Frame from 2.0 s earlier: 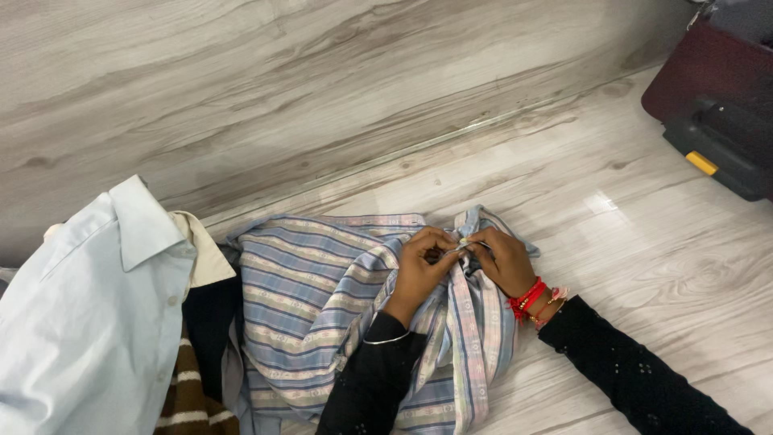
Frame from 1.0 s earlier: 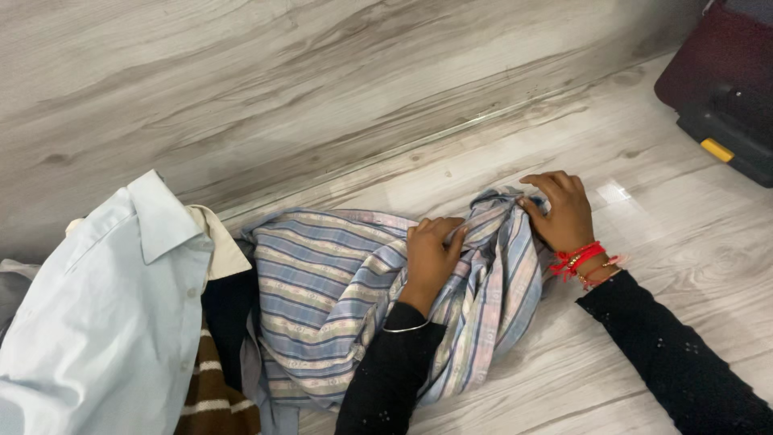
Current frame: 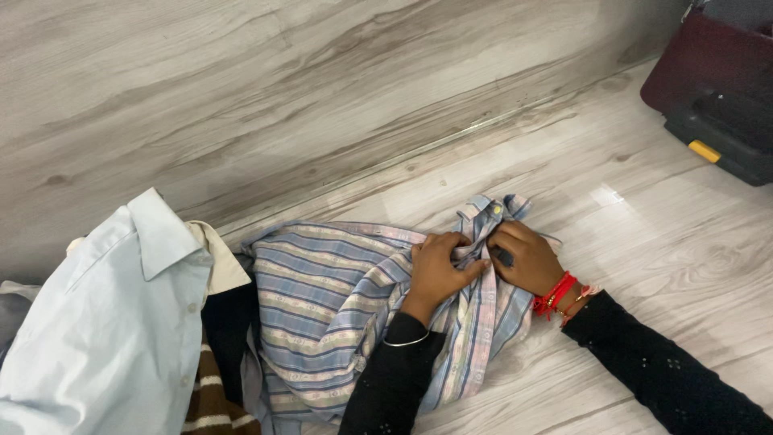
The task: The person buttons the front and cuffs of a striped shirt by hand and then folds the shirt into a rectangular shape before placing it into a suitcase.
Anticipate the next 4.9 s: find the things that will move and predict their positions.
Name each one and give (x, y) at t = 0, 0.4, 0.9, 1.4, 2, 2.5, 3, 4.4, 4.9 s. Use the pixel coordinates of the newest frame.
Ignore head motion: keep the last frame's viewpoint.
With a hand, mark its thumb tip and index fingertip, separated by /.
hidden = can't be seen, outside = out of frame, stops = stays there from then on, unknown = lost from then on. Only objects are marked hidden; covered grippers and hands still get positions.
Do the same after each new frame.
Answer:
left hand: (487, 266)/(468, 246) (482, 261)/(471, 251) (480, 262)/(476, 254) (479, 255)/(472, 254) (478, 255)/(470, 252) (466, 263)/(471, 246) (450, 243)/(443, 239) (473, 259)/(474, 242) (462, 242)/(453, 243)
right hand: (490, 262)/(492, 248) (485, 256)/(485, 248) (487, 249)/(488, 245) (487, 253)/(486, 245) (485, 261)/(480, 250) (483, 255)/(489, 249) (467, 292)/(463, 278) (487, 251)/(487, 245) (501, 229)/(507, 228)

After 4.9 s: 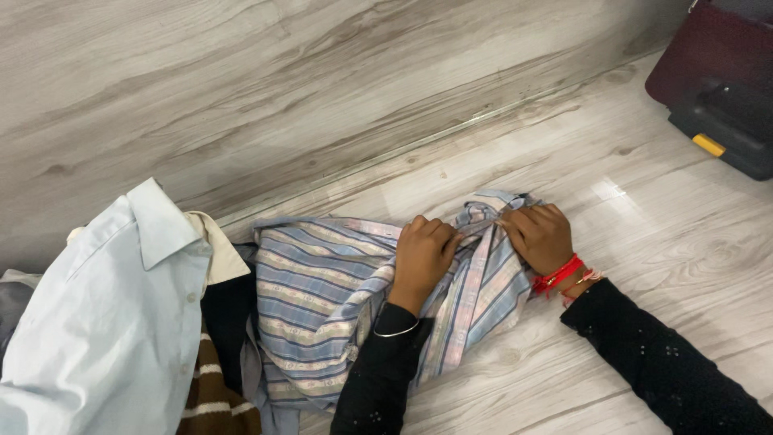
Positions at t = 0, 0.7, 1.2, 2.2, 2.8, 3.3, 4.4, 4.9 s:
left hand: (462, 236)/(453, 237) (457, 257)/(462, 246) (457, 258)/(464, 246) (454, 245)/(447, 238) (457, 244)/(455, 242) (450, 254)/(453, 248) stops
right hand: (501, 223)/(507, 222) (499, 237)/(495, 228) (504, 233)/(500, 226) (513, 206)/(504, 199) (468, 249)/(476, 248) (466, 268)/(464, 256) (462, 261)/(463, 252) (464, 258)/(462, 233)

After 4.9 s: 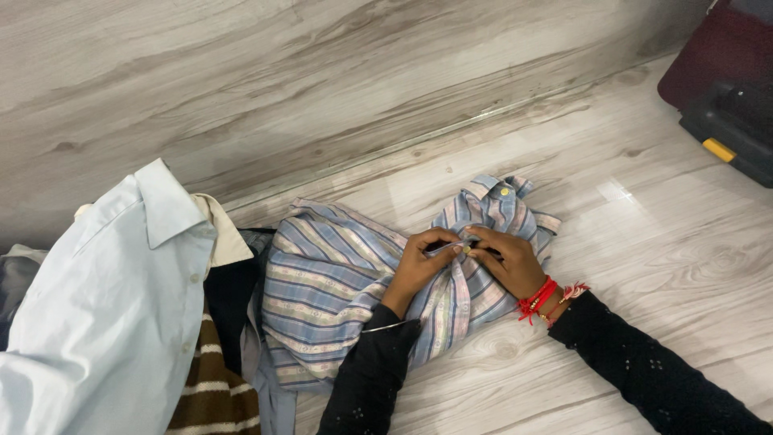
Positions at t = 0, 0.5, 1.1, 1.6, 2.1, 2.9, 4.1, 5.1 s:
blue and pink striped shirt: (396, 275) (396, 276) (406, 270) (434, 249) (432, 248) (429, 242) (496, 193) (502, 208)
left hand: (459, 250)/(459, 243) (469, 262)/(466, 255) (441, 235)/(433, 237) (474, 243)/(468, 235) (472, 240)/(466, 232) (466, 225)/(462, 229) (454, 66)/(450, 83) (390, 131)/(387, 138)
right hand: (470, 254)/(469, 228) (481, 250)/(478, 242) (501, 218)/(498, 209) (511, 214)/(509, 185) (519, 247)/(509, 243) (492, 233)/(494, 226) (476, 250)/(452, 222) (648, 166)/(616, 162)

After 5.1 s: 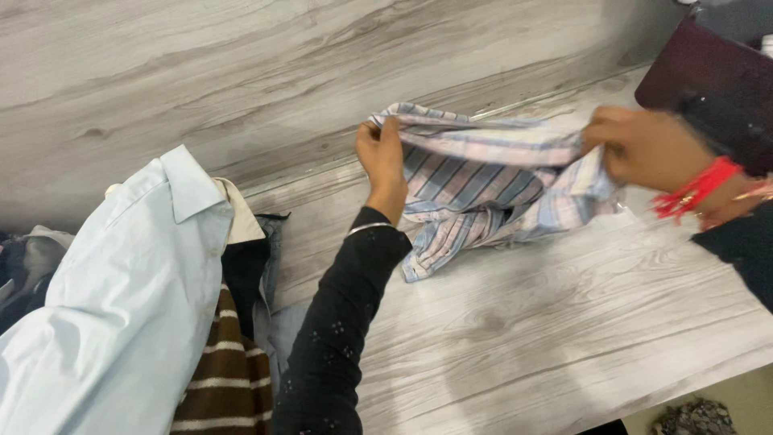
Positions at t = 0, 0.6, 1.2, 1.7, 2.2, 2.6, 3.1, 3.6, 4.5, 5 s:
blue and pink striped shirt: (489, 187) (488, 216) (491, 208) (490, 198) (495, 205) (493, 199) stops
left hand: (392, 118)/(390, 125) (436, 206)/(435, 203) (442, 196)/(439, 194) (448, 193)/(440, 201) (466, 216)/(458, 217) (469, 218)/(462, 219) (466, 216)/(463, 218) (467, 220)/(465, 222) (480, 219)/(472, 217) (473, 219)/(471, 216)
right hand: (611, 149)/(586, 146) (472, 220)/(466, 215) (459, 185)/(454, 183) (473, 201)/(471, 194) (474, 196)/(476, 192) (477, 204)/(478, 199) (473, 210)/(470, 206) (471, 219)/(464, 214) (483, 205)/(483, 194) (482, 207)/(477, 197)

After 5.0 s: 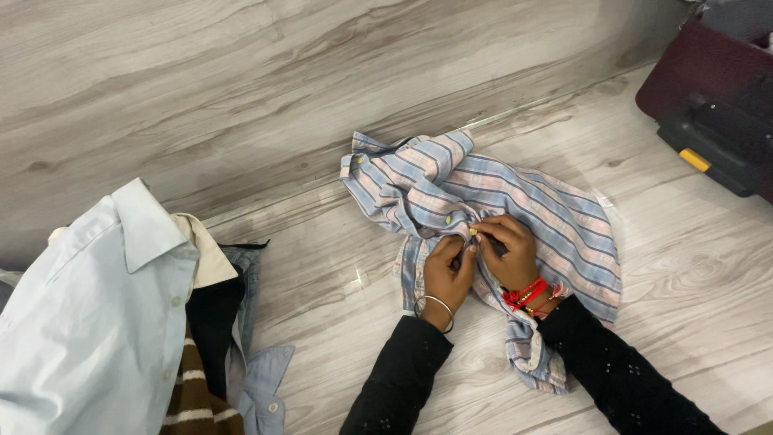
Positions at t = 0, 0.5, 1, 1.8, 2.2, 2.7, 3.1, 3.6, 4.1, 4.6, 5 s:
blue and pink striped shirt: (490, 225) (488, 226) (489, 226) (489, 227) (487, 224) (467, 224) (463, 221) (465, 226) (464, 227) (531, 311) (525, 298)
left hand: (471, 248)/(468, 244) (459, 244)/(457, 242) (463, 249)/(458, 245) (465, 243)/(462, 243) (449, 231)/(447, 235) (412, 220)/(411, 221) (417, 242)/(408, 248) (436, 276)/(408, 263) (450, 280)/(441, 277) outside (442, 168)/(435, 156)
right hand: (480, 235)/(474, 224) (472, 238)/(471, 231) (464, 247)/(467, 236) (477, 239)/(482, 229) (483, 231)/(479, 223) (457, 261)/(461, 256) (458, 256)/(465, 249) (477, 242)/(474, 238) (482, 287)/(490, 278) (582, 239)/(580, 233) (579, 283)/(567, 242)

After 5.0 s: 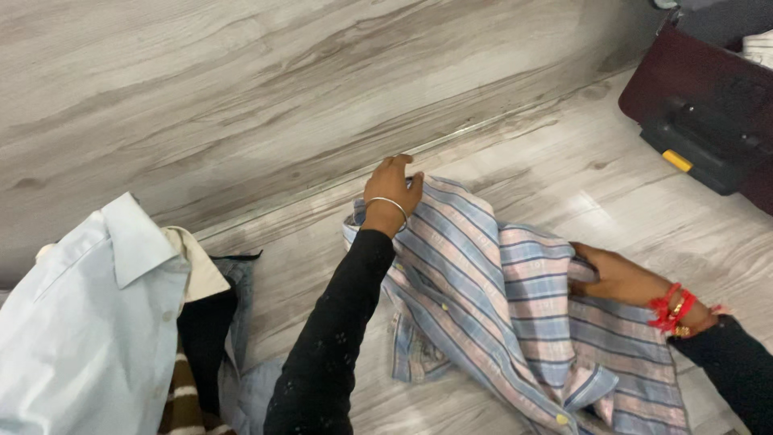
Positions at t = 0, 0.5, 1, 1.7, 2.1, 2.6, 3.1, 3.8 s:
blue and pink striped shirt: (513, 304) (498, 197) (441, 217) (432, 234) (422, 246) (419, 253) (422, 249) (427, 251)
left hand: (428, 175)/(421, 164) (318, 104)/(303, 101) (139, 138)/(113, 119) (394, 195)/(390, 194) (436, 367)/(454, 355) (339, 254)/(392, 231) (405, 256)/(408, 249) (410, 253)/(406, 249)
right hand: (567, 288)/(555, 247) (585, 144)/(589, 130) (586, 287)/(575, 267) (516, 253)/(516, 250) (476, 228)/(480, 240) (402, 288)/(404, 274) (426, 229)/(422, 229) (425, 240)/(424, 240)

